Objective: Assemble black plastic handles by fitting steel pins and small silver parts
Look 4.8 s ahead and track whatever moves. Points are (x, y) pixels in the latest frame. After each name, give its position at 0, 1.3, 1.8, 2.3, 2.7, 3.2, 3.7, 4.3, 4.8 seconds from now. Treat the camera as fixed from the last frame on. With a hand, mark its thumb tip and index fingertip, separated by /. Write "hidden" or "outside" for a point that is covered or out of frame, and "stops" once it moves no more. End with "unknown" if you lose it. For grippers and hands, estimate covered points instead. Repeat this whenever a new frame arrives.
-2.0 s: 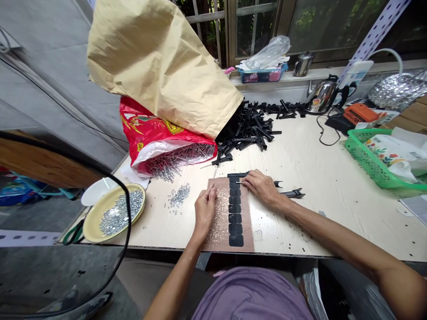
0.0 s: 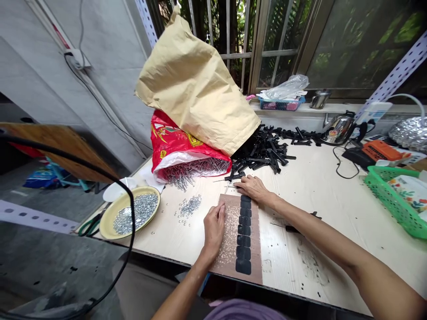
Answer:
black plastic handle with pin: (246, 185) (250, 205) (253, 211) (256, 215) (259, 217) (261, 217) (268, 214) (278, 215) (276, 221)
left hand: (225, 207)/(227, 202) (217, 195)/(217, 197) (223, 201)/(222, 202) (227, 202)/(227, 200) (229, 201)/(230, 200) (231, 203)/(232, 201) (236, 205)/(236, 200) (231, 203)/(222, 192) (230, 203)/(221, 192)
right hand: (239, 188)/(236, 185) (237, 204)/(231, 199) (238, 206)/(235, 205) (241, 209)/(238, 208) (242, 208)/(242, 209) (241, 208)/(242, 209) (251, 207)/(250, 209) (258, 221)/(257, 224) (257, 216)/(255, 221)

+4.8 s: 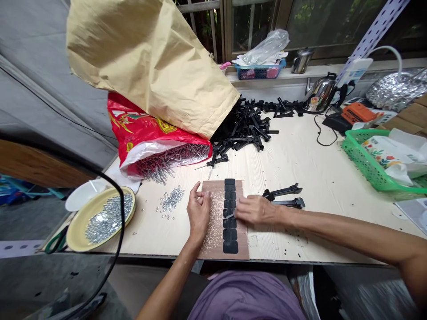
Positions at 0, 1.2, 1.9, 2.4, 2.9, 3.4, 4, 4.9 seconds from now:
black plastic handle with pin: (257, 202) hidden hidden (294, 196) stops
black plastic handle with pin: hidden (219, 167) (243, 182) (227, 204) (225, 206) (235, 205) (246, 196) (251, 190)
left hand: (210, 192)/(200, 182) (184, 202)/(184, 194) (153, 215)/(159, 214) (166, 207)/(169, 208) (193, 202)/(196, 200) (204, 200)/(206, 197) (220, 191)/(220, 190) (216, 189)/(216, 189)
right hand: (239, 199)/(239, 204) (210, 177)/(207, 176) (231, 180)/(223, 171) (212, 203)/(201, 198) (211, 206)/(195, 201) (217, 204)/(210, 202) (229, 194)/(225, 196) (225, 190)/(224, 191)

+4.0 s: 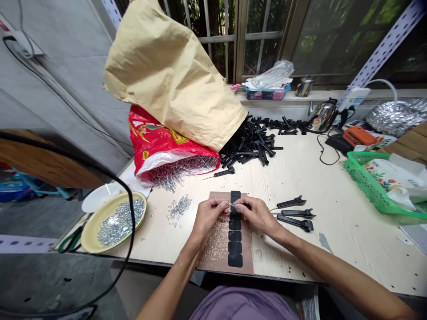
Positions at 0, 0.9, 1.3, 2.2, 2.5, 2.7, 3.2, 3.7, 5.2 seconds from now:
black plastic handle with pin: (254, 210) (257, 204) (261, 205) (262, 197) (264, 199) (264, 198) (263, 214) (290, 206) (296, 203)
black plastic handle with pin: (224, 172) (224, 172) (224, 172) (224, 172) (224, 172) (224, 172) (224, 172) (224, 172) (230, 198)
left hand: (230, 202)/(229, 202) (227, 201)/(226, 200) (230, 201)/(229, 196) (221, 196)/(216, 188) (221, 196)/(216, 188) (220, 196)/(216, 188) (220, 197)/(216, 188) (220, 198)/(219, 190) (173, 207)/(175, 208)
right hand: (238, 206)/(233, 208) (235, 202)/(233, 202) (245, 199)/(240, 199) (245, 207)/(242, 211) (245, 199)/(244, 203) (245, 203)/(243, 207) (243, 212)/(243, 214) (261, 208)/(263, 210) (214, 198)/(207, 195)

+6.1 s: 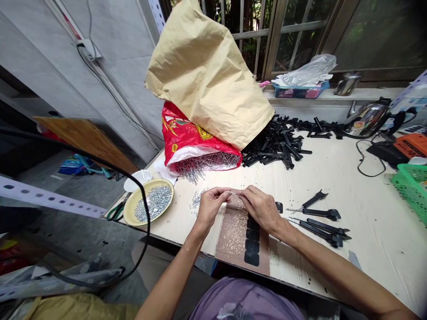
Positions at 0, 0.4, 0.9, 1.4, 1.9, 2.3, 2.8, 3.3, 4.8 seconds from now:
black plastic handle with pin: (262, 202) (267, 204) (269, 204) (271, 208) (286, 198) (286, 198) (282, 216) (316, 200) hidden
left hand: (231, 192)/(230, 189) (238, 193)/(237, 193) (240, 196)/(239, 196) (244, 198)/(242, 198) (242, 194)/(238, 187) (240, 193)/(237, 187) (240, 193)/(237, 188) (241, 193)/(237, 187) (244, 194)/(240, 186)
right hand: (242, 198)/(237, 195) (247, 198)/(246, 197) (249, 201)/(247, 201) (251, 201)/(251, 203) (267, 199)/(266, 202) (267, 209)/(265, 214) (261, 220)/(262, 224) (294, 196)/(290, 194) (350, 234)/(339, 225)

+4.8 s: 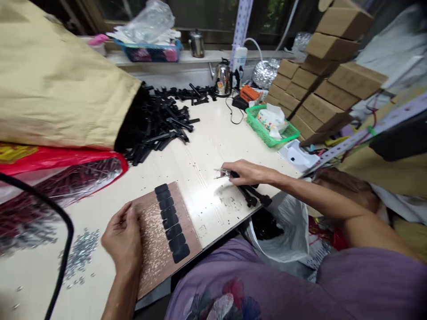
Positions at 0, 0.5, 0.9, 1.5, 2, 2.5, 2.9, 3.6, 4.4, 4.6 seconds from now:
bunch of black plastic handles: hidden hidden hidden hidden (149, 185) (145, 189) (124, 198) (135, 189) (119, 204) (117, 203)
black plastic handle: hidden hidden hidden hidden hidden hidden (193, 154) (193, 154) (181, 157) (152, 152)
right hand: (233, 181)/(226, 179) (285, 191)/(279, 177) (200, 147)/(198, 138) (140, 125)/(143, 116) (149, 150)/(152, 140) (154, 183)/(158, 180) (148, 188)/(150, 185) (171, 172)/(174, 160) (185, 158)/(184, 143) (159, 158)/(158, 150)

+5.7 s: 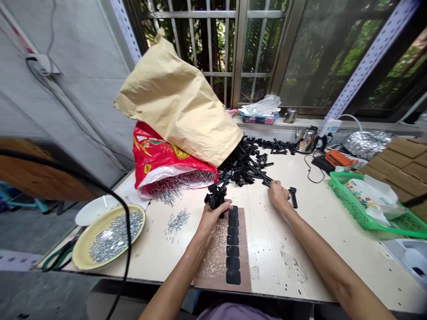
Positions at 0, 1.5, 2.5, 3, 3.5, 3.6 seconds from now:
bunch of black plastic handles: (216, 197) (171, 218) (162, 212) (166, 209) (154, 213) (154, 209)
left hand: (230, 202)/(229, 198) (173, 219)/(173, 208) (177, 217)/(173, 212) (182, 214)/(181, 208) (171, 216)/(170, 211) (170, 216)/(168, 211)
right hand: (272, 189)/(272, 185) (198, 184)/(195, 188) (183, 184)/(183, 187) (177, 180)/(180, 171) (190, 182)/(190, 184) (191, 185)/(192, 187)

